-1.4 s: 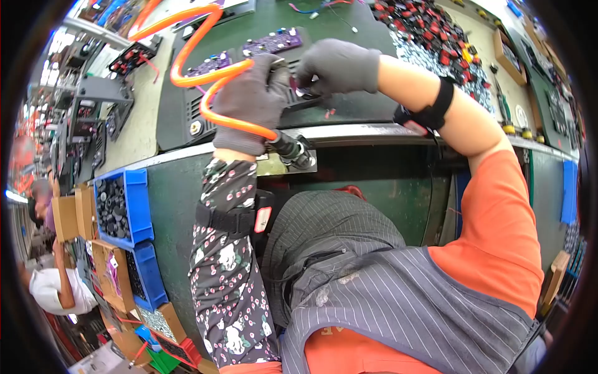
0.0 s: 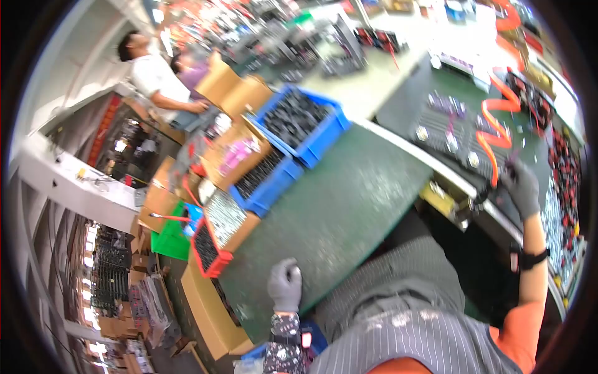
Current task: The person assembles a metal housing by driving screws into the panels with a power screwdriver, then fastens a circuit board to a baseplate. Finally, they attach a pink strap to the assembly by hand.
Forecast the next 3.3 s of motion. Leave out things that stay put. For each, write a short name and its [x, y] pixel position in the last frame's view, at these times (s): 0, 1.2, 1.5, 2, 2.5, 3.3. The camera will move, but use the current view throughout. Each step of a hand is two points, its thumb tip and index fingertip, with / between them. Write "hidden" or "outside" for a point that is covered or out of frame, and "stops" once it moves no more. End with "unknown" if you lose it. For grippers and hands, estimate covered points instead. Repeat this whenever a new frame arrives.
right hand: [506, 173]/[511, 166] [517, 181]/[518, 176] [526, 189]/[526, 187] [522, 191]/[520, 186] [517, 195]/[517, 191] [497, 194]/[498, 172]

